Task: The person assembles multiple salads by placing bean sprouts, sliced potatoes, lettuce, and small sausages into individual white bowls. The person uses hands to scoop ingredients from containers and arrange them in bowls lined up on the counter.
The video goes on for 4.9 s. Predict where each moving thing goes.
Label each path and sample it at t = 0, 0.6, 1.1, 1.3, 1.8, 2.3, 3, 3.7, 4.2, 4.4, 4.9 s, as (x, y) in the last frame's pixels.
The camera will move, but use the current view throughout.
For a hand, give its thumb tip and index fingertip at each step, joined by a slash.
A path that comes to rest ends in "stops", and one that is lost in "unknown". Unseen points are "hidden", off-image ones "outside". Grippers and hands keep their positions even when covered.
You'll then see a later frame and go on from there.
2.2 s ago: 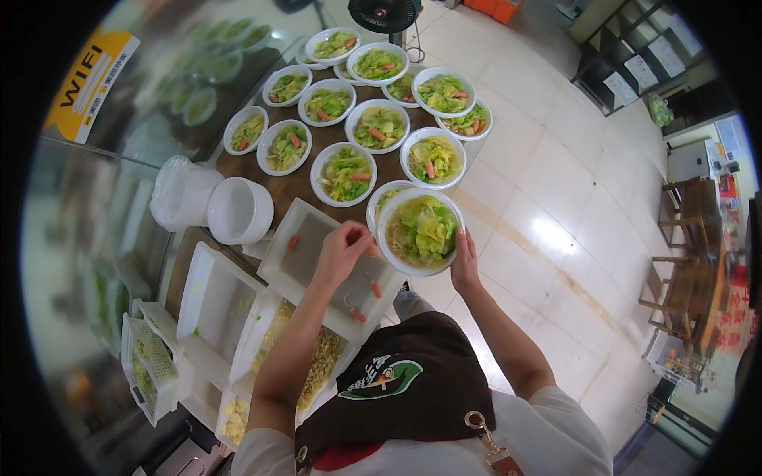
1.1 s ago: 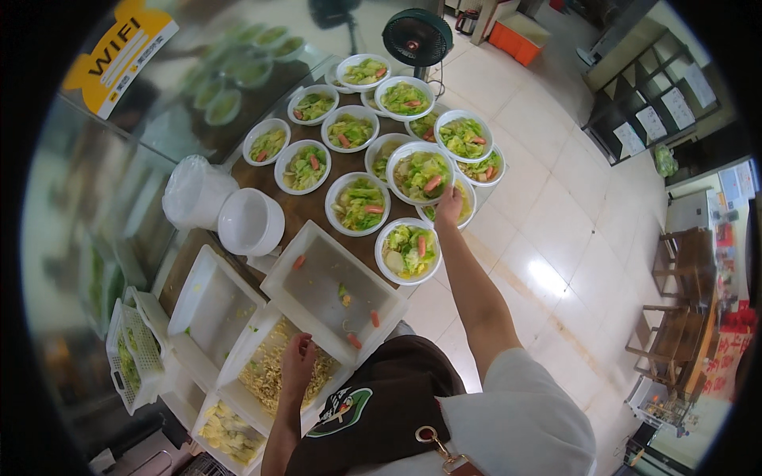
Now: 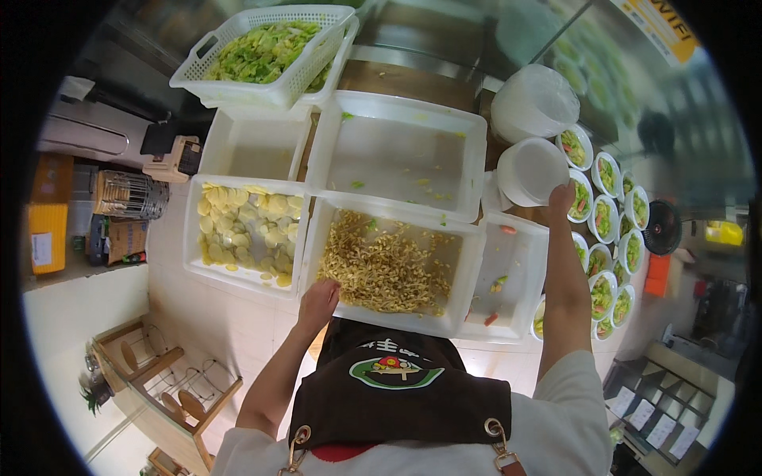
white salad bowl: (532, 171) (520, 262) (418, 270) (423, 267) (426, 272) (374, 249) (361, 245) (411, 227) (392, 199) (393, 198) (389, 204)
handful of bean sprouts: hidden (355, 257) (421, 277) (428, 268) (440, 279) (392, 255) hidden hidden hidden hidden hidden
handful of potato slices: hidden hidden hidden hidden (224, 236) (227, 232) (362, 244) (414, 238) (395, 209) (396, 207) (392, 214)
left hand: (337, 290)/(337, 284) (355, 268)/(355, 250) (411, 288)/(422, 264) (411, 281)/(421, 255) (245, 235)/(218, 224) (235, 234)/(223, 230) (330, 238)/(331, 218) (315, 41)/(303, 34) (294, 59)/(295, 44) (285, 47)/(289, 29) (317, 58)/(322, 39)
right hand: (561, 186)/(565, 179) (544, 264)/(542, 252) (448, 253)/(443, 242) (453, 252)/(448, 241) (468, 264)/(472, 258) (418, 234)/(417, 227) (398, 228)/(392, 221) (455, 239)/(452, 232) (437, 206)/(432, 201) (436, 202)/(433, 197) (433, 210)/(431, 206)

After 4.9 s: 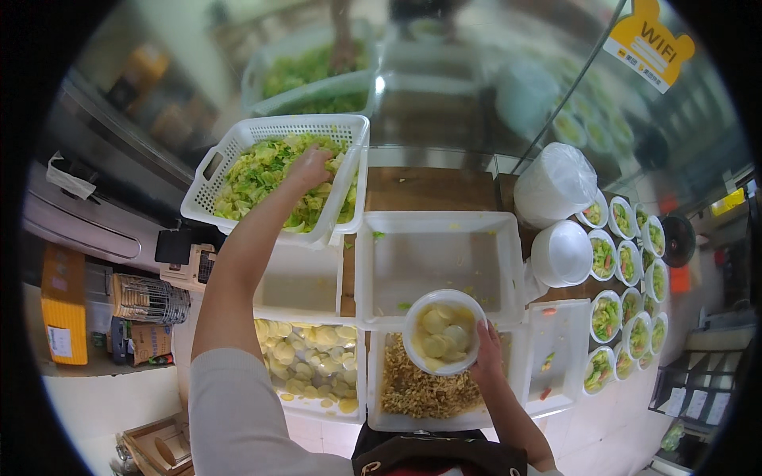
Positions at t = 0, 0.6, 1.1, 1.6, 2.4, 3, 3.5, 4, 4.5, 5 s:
white salad bowl: (445, 332) (415, 322) (503, 356) (499, 362) (527, 363) (613, 409) (613, 395) (618, 328) (632, 278) (637, 281)
small pink sausage: (545, 393) (545, 393) (545, 393) (545, 393) (545, 393) hidden hidden (599, 341) (618, 280) (628, 286)
handful of lettuce: (319, 167) (384, 294) (535, 375) (532, 381) (529, 364) (614, 411) (617, 393) (619, 327) (632, 278) (637, 281)
handful of potato slices: (444, 333) (404, 313) hidden hidden hidden hidden hidden hidden hidden hidden
left hand: (331, 176)/(330, 152) (375, 277)/(375, 255) (489, 355)/(502, 333) (486, 342)/(498, 326) (259, 153)/(261, 133) (533, 393)/(537, 389) (599, 412)/(607, 405) (584, 392)/(594, 378) (476, 427)/(481, 414) (457, 419)/(459, 406)
right hand: (483, 323)/(478, 316) (447, 293)/(436, 289) (517, 327)/(506, 322) (514, 331)/(503, 323) (536, 350)/(525, 340) (609, 421)/(606, 412) (607, 401)/(605, 391) (615, 337)/(612, 328) (623, 293)/(619, 293) (564, 250)/(572, 243)

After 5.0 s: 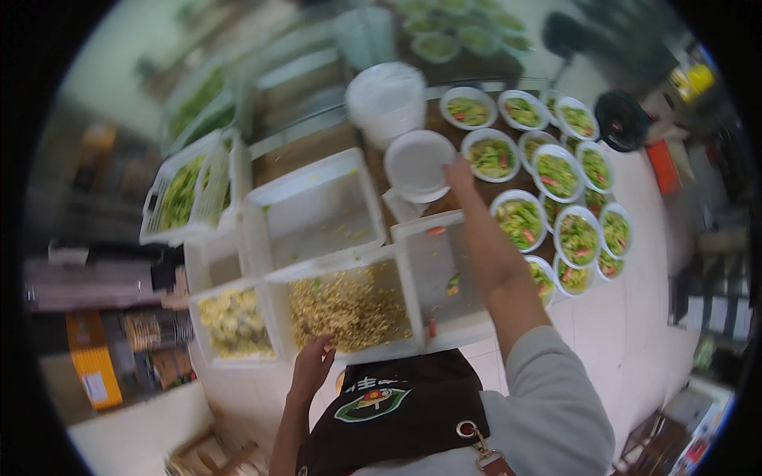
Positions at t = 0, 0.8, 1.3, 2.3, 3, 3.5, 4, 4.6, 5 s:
white salad bowl: (420, 164) (402, 227) (370, 278) (375, 295) (331, 298) (349, 287) (320, 302) (312, 298) (299, 299)
handful of bean sprouts: hidden (334, 309) (292, 314) (392, 292) (353, 294) (373, 283) (348, 297) (358, 291) (346, 293)
left hand: (332, 352)/(331, 339) (346, 325)/(343, 312) (297, 324)/(293, 311) (329, 321)/(325, 313) (335, 309)/(334, 297) (330, 332)/(328, 327) (325, 311)/(319, 295) (243, 314)/(229, 324) (238, 314)/(228, 314)
right hand: (447, 164)/(458, 155) (465, 210)/(466, 196) (423, 260)/(421, 243) (420, 273)/(419, 264) (370, 272)/(367, 260) (400, 261)/(397, 252) (366, 273)/(363, 263) (374, 266)/(374, 257) (360, 269)/(360, 258)

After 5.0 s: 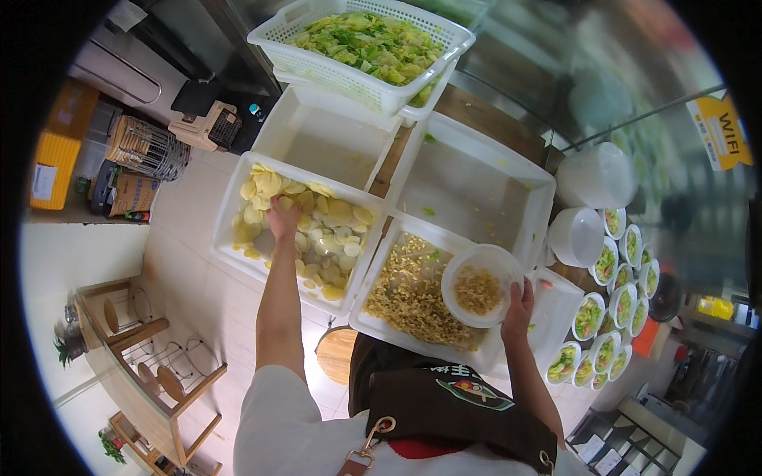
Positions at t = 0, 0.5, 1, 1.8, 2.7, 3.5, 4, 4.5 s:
white salad bowl: (482, 286) (459, 287) (436, 280) (455, 290) (459, 285) (464, 268) (468, 266) (475, 259)
handful of bean sprouts: (477, 290) (455, 291) (429, 298) (448, 308) (450, 303) (450, 284) (456, 282) (463, 278)
handful of potato slices: (283, 205) (297, 218) (434, 274) (455, 287) (461, 277) (464, 260) (469, 259) (476, 253)
left hand: (296, 205)/(281, 195) (306, 222)/(301, 211) (412, 258)/(411, 235) (341, 236)/(342, 231) (447, 264)/(452, 256) (393, 84)/(391, 62) (360, 97)/(367, 78) (392, 47)/(393, 28)
right hand: (516, 285)/(516, 274) (493, 283)/(493, 270) (470, 275)/(467, 263) (487, 289)/(485, 278) (492, 288)/(490, 277) (495, 279)/(495, 271) (500, 276)/(501, 267) (509, 270)/(508, 259)

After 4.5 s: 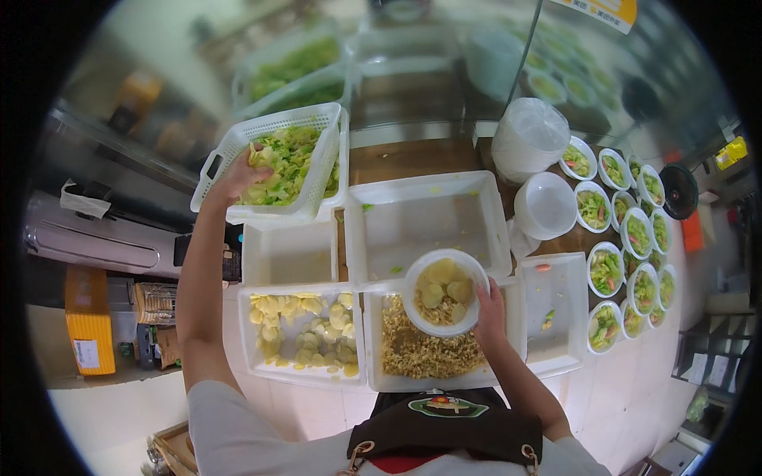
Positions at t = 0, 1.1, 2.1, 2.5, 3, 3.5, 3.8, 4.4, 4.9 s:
white salad bowl: (445, 292) (493, 288) (505, 292) (504, 293) (508, 293) (500, 298) (501, 298) (502, 301) (506, 311)
pale lettuce piece: hidden hidden hidden hidden (491, 284) (472, 279) (470, 278) (474, 288) (437, 274)
handful of lettuce: (264, 164) (520, 295) (537, 301) (517, 285) (534, 301) (527, 307) (527, 307) (528, 309) (529, 319)
left hand: (274, 172)/(271, 152) (513, 300)/(529, 279) (532, 316)/(543, 298) (524, 328)/(531, 310) (525, 307)/(531, 295) (511, 310)/(518, 303) (509, 312)/(519, 300) (519, 324)/(523, 298) (520, 322)/(528, 303)
right hand: (479, 285)/(477, 274) (535, 278)/(525, 269) (546, 284)/(536, 272) (546, 286)/(537, 277) (551, 286)/(541, 276) (543, 288)/(533, 278) (544, 289)/(535, 279) (545, 291)/(536, 281) (544, 302)/(536, 293)

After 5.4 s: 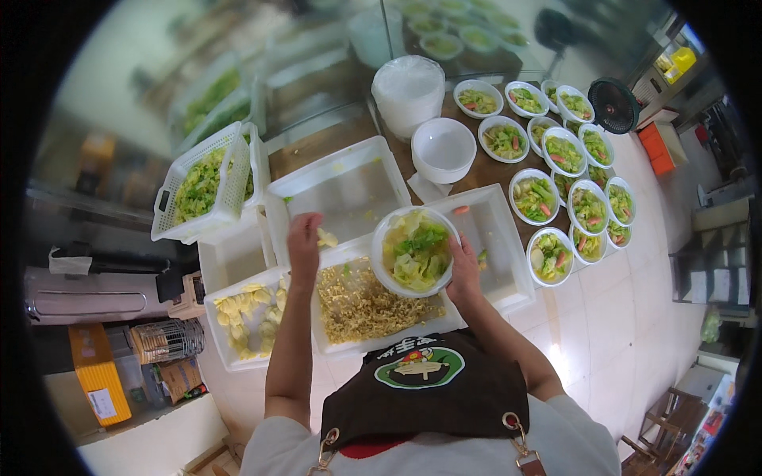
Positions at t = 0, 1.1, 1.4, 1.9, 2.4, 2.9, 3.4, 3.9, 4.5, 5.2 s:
white salad bowl: (416, 251) (401, 255) (419, 254) (534, 266) (543, 278) (559, 285) (558, 267) (543, 188) (529, 106) (541, 104)
small pink sausage: (461, 211) (461, 211) (461, 211) (461, 211) (466, 208) (478, 234) (570, 277) (543, 197) (532, 109) (545, 107)
pale lettuce piece: (326, 238) (325, 215) stops
handful of lettuce: (418, 249) (403, 256) (420, 257) (534, 270) (544, 280) (560, 288) (562, 271) (542, 190) (528, 107) (541, 105)
left hand: (315, 220)/(319, 217) (267, 199)/(267, 196) (226, 189)/(228, 182) (271, 152)/(275, 147) (461, 210)/(463, 205) (476, 225)/(479, 223) (559, 260)/(564, 257) (473, 279)/(477, 271) (382, 339)/(378, 323) (359, 331)/(354, 321)
right hand: (453, 238)/(449, 231) (445, 240)/(438, 234) (463, 250)/(462, 243) (564, 278)/(563, 269) (561, 287)/(557, 277) (574, 295)/(570, 287) (570, 272)/(565, 260) (552, 202)/(551, 195) (548, 108)/(549, 108) (465, 143)/(467, 128)

